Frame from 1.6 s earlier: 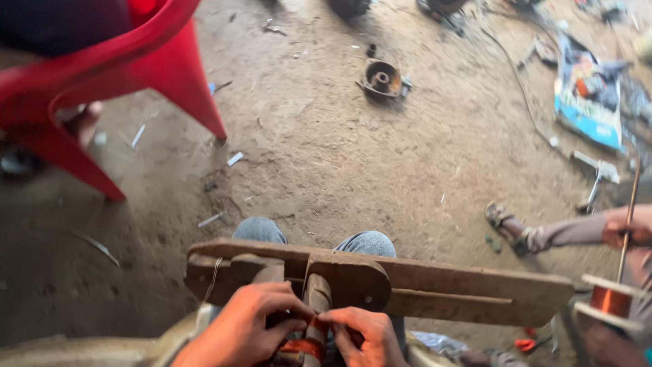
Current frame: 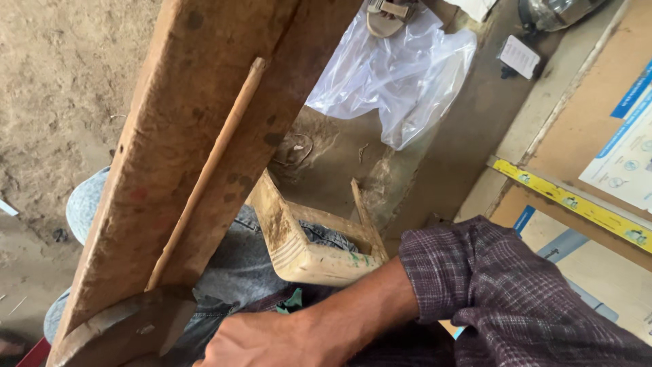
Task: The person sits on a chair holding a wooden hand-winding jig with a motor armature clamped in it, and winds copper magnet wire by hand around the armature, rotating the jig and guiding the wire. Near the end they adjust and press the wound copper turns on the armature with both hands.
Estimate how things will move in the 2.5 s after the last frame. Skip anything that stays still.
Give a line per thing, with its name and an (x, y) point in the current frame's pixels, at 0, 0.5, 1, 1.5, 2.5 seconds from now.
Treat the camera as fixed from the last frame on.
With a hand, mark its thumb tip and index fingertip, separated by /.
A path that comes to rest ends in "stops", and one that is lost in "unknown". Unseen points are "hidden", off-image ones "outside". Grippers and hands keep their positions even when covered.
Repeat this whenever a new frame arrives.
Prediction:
wooden winding jig with copper coil: (173, 204) (173, 220) (150, 262) (118, 317) (109, 221)
right hand: outside/(228, 365) outside/(216, 358) outside outside (143, 136)/(111, 144)

